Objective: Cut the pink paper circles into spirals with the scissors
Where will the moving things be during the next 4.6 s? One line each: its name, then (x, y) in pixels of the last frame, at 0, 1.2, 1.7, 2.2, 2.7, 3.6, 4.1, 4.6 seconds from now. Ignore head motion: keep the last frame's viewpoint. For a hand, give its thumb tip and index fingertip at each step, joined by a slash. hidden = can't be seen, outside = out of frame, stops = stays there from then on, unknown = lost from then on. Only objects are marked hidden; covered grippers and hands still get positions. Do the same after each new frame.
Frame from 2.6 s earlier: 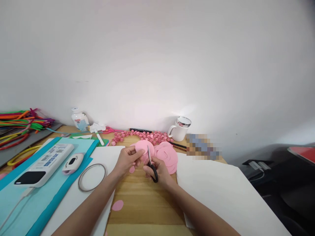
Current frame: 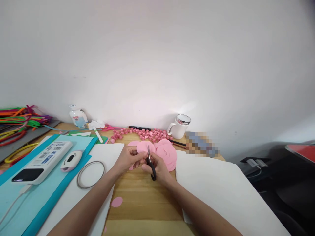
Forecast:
left hand: (147, 153)/(142, 160) (142, 146)/(138, 153) (148, 151)/(143, 160) (147, 151)/(141, 160) (144, 148)/(139, 156) (147, 151)/(142, 161) (146, 151)/(140, 160) (143, 147)/(139, 155)

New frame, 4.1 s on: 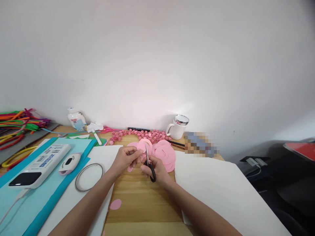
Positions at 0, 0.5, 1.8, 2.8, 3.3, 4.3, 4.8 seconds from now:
black-handled scissors: (150, 166) (149, 166) (149, 165) (150, 167) (149, 166) (158, 153) (142, 150)
pink paper spiral: (144, 147) (143, 146) (144, 147) (145, 148) (145, 149) (147, 159) (139, 152)
small pink paper scrap: hidden hidden hidden hidden hidden (142, 171) (140, 202)
left hand: (144, 152)/(138, 161) (141, 148)/(137, 157) (144, 151)/(139, 159) (145, 152)/(140, 160) (143, 150)/(141, 155) (144, 175)/(140, 174) unknown
right hand: (139, 167)/(143, 165) (139, 167)/(144, 167) (139, 167)/(144, 166) (139, 170)/(142, 165) (139, 170)/(143, 165) (150, 151)/(152, 153) (145, 152)/(143, 147)

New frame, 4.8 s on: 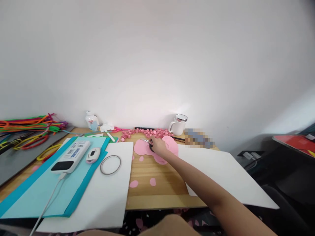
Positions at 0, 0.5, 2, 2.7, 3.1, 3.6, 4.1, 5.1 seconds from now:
black-handled scissors: (150, 144) (152, 140) (176, 101) (169, 137) (169, 135) (168, 141) (164, 147) (161, 151)
pink paper spiral: (147, 146) (147, 147) (167, 114) (165, 146) (170, 140) stops
pink paper circle: (140, 147) (140, 147) (142, 144) (142, 137) (148, 133) (152, 142) (140, 139) (144, 145)
right hand: (152, 145)/(150, 141) (153, 141)/(151, 137) (174, 104)/(174, 99) (170, 137)/(167, 134) (162, 135)/(165, 131) (161, 141)/(164, 140) (158, 148)/(158, 145) (155, 154)/(157, 152)

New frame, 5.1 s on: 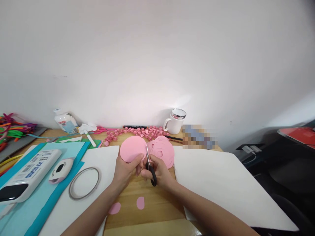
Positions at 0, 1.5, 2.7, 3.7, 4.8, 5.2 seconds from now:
left hand: (144, 155)/(141, 166) (146, 157)/(141, 167) (144, 156)/(137, 167) (143, 156)/(135, 167) (143, 155)/(134, 166) (143, 154)/(136, 162)
right hand: (140, 176)/(145, 168) (142, 175)/(145, 165) (141, 171)/(145, 164) (141, 171)/(146, 164) (142, 169)/(146, 164) (139, 170)/(144, 167)

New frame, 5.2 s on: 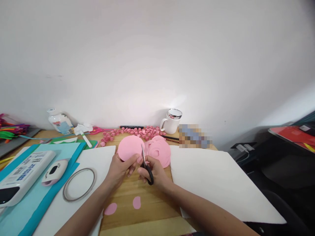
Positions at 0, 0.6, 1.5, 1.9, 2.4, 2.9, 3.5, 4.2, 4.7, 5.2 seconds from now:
left hand: (139, 154)/(132, 162) (141, 157)/(133, 166) (140, 157)/(132, 169) (140, 157)/(131, 168) (139, 156)/(130, 167) (138, 154)/(134, 163) (139, 157)/(131, 168) (137, 154)/(133, 162) (137, 155)/(129, 165) (138, 156)/(129, 165)
right hand: (135, 170)/(140, 167) (136, 173)/(141, 164) (136, 174)/(142, 156) (137, 172)/(142, 156) (138, 167)/(142, 156) (136, 170)/(140, 158) (137, 172)/(143, 155) stops

